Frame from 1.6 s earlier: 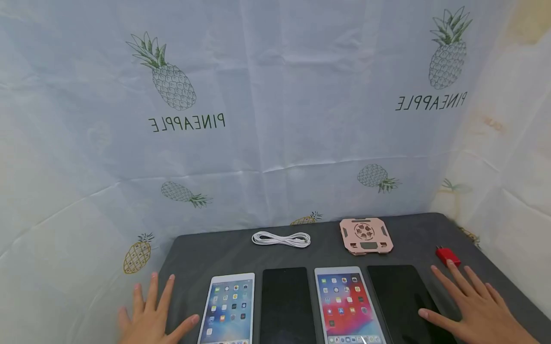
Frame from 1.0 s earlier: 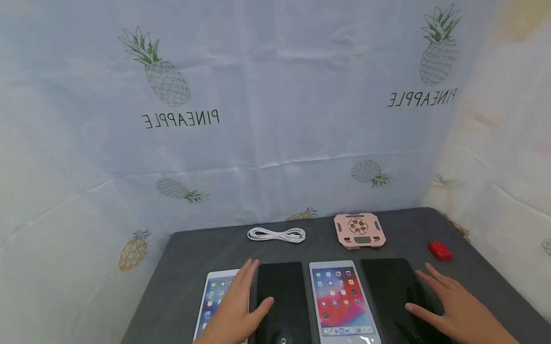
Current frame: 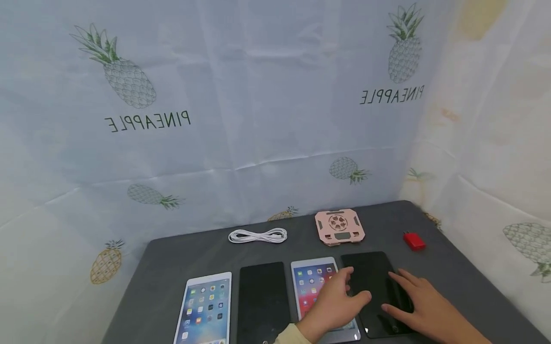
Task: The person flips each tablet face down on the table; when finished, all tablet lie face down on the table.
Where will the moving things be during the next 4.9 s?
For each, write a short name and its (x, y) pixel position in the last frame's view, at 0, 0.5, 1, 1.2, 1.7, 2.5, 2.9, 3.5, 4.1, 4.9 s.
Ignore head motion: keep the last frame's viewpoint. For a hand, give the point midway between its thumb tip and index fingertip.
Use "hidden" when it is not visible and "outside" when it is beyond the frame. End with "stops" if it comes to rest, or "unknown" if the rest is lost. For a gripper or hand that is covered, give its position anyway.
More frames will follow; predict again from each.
large black tablet with dark gray back: (377, 291) (377, 291) (377, 291) (377, 291) (376, 291) (371, 287) (366, 287) (358, 287) (354, 287) (349, 284)
left hand: (365, 285) (367, 288) (369, 291) (369, 292) (364, 289) (350, 276) (353, 275) (350, 269) (346, 263) (340, 260)
right hand: (389, 293) (386, 293) (385, 293) (385, 294) (384, 292) (376, 291) (370, 291) (363, 290) (357, 286) (353, 281)

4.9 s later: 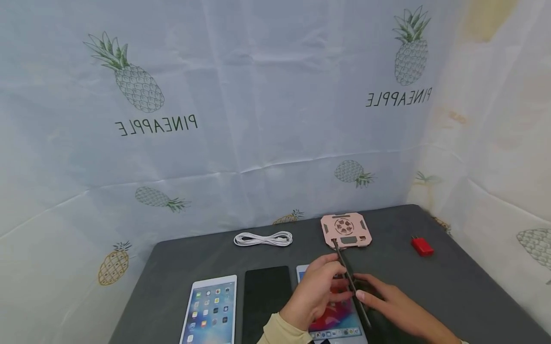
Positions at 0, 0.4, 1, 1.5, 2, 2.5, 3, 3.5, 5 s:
large black tablet with dark gray back: (355, 290) (356, 289) (363, 288) (371, 289) (380, 289) (386, 292) (386, 296) stops
left hand: (346, 264) (349, 267) (358, 275) (370, 286) (372, 288) (371, 291) (372, 293) (369, 296) (311, 294)
right hand: (360, 286) (360, 284) (366, 276) (378, 273) (395, 275) (410, 283) (411, 297) (410, 298) (330, 293)

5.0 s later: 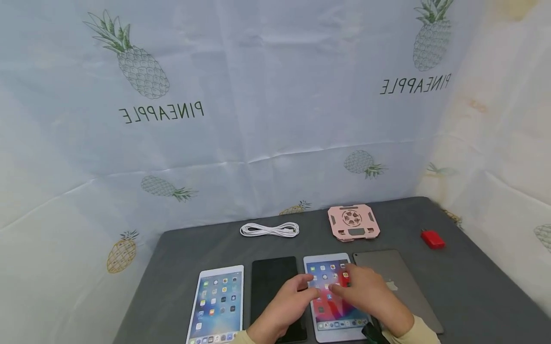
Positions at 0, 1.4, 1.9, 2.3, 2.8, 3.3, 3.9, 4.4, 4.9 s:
white tablet with gold back: (334, 295) (329, 292) (323, 293) (321, 292) (316, 290) (313, 289) (306, 289) (303, 289) (301, 289)
left hand: (320, 286) (306, 275) (303, 274) (300, 270) (296, 267) stops
right hand: (338, 285) (328, 288) (319, 288) (315, 286) (311, 282) (306, 282) (301, 281) stops

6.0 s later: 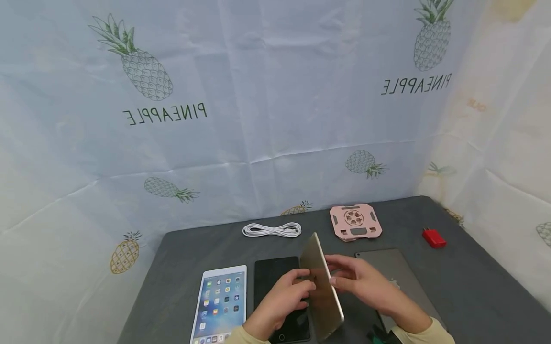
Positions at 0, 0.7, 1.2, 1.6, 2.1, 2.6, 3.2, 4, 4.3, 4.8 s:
white tablet with gold back: (320, 286) (335, 292) (339, 293) stops
left hand: (313, 283) (318, 287) (321, 289) (322, 288) (324, 287) (326, 289) (279, 280) (269, 286) (265, 283) (262, 279)
right hand: (326, 270) (358, 285) (360, 287) (360, 286) (355, 293) (350, 293) (304, 282) (285, 293) stops

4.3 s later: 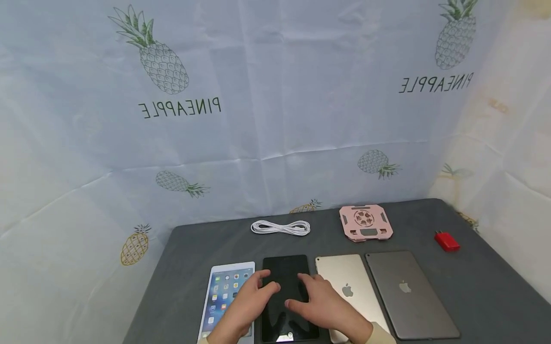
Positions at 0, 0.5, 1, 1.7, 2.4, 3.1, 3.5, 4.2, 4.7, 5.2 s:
black tablet with gray back: (288, 297) (287, 296) (285, 295) (270, 292) (264, 292) (263, 292) (261, 293) (261, 292) (267, 292) (282, 292)
left hand: (274, 280) (272, 277) (265, 272) (254, 265) (248, 261) (249, 260) (248, 261) (250, 265) (263, 276) (268, 281)
right hand: (292, 293) (292, 291) (291, 289) (273, 289) (262, 289) (258, 291) (256, 292) (259, 289) (269, 282) (290, 283)

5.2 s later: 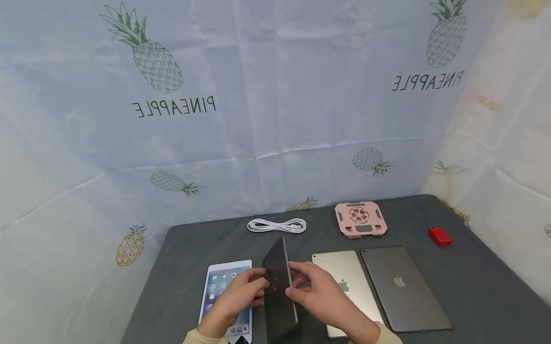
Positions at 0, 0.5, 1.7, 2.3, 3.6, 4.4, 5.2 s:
black tablet with gray back: (279, 290) (288, 293) stops
white tablet with blue home screen: (226, 300) (226, 300) (226, 300) (226, 300) (223, 303) (222, 302) (213, 298)
left hand: (265, 279) (266, 281) (268, 281) (266, 281) (209, 301) (205, 296) (194, 286)
right hand: (286, 280) (304, 283) (298, 302) (296, 302) (234, 301) (235, 298) (227, 295)

